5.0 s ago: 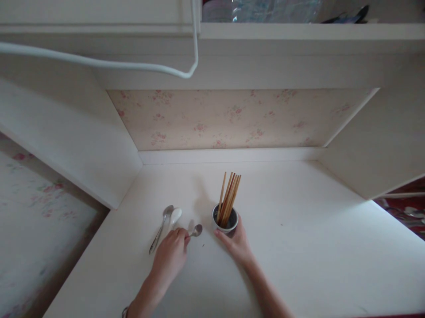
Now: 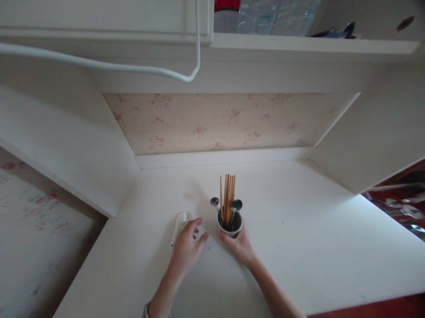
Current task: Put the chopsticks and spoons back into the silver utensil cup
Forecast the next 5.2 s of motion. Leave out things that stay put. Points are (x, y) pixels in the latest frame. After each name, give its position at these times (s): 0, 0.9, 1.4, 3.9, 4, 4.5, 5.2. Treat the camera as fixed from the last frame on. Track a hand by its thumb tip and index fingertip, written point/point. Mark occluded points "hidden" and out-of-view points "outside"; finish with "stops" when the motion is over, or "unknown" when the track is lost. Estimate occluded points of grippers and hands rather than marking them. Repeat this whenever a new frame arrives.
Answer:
silver utensil cup: (230, 225) (230, 226) (231, 228) hidden (281, 194) stops
bunch of wooden chopsticks: (228, 199) (228, 199) (228, 199) hidden (287, 170) stops
small metal spoon: (216, 208) (216, 208) hidden hidden (275, 176) stops
large metal spoon: (235, 210) (235, 210) (235, 210) hidden (293, 180) stops
white ceramic soup spoon: (179, 227) (207, 206) (229, 205) hidden (281, 186) stops
left hand: (205, 232)/(202, 219) (207, 207)/(207, 205) (226, 204)/(226, 206) (212, 230)/(211, 233) (212, 229)/(211, 234) (213, 230)/(212, 234) (210, 234)/(213, 237)

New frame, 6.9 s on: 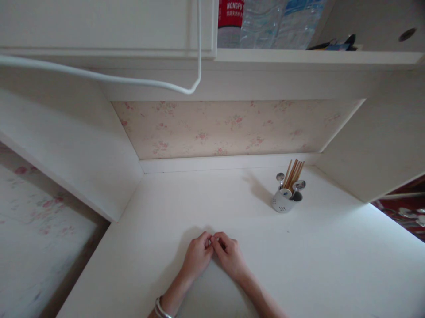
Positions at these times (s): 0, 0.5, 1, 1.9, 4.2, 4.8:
silver utensil cup: (284, 201) (284, 201) (284, 201) (284, 201) (284, 201) (225, 273)
bunch of wooden chopsticks: (293, 175) (293, 175) (293, 175) (293, 175) (288, 175) (199, 231)
large metal spoon: (298, 187) (298, 187) (298, 187) (298, 187) (294, 186) (209, 234)
left hand: (211, 243)/(215, 246) (211, 243)/(214, 246) (211, 243)/(214, 246) (211, 243)/(213, 246) (215, 241)/(212, 232) (202, 220)/(210, 217)
right hand: (213, 239)/(210, 243) (213, 239)/(210, 242) (212, 239)/(210, 243) (213, 239)/(210, 243) (273, 199)/(288, 193) (231, 250)/(213, 264)

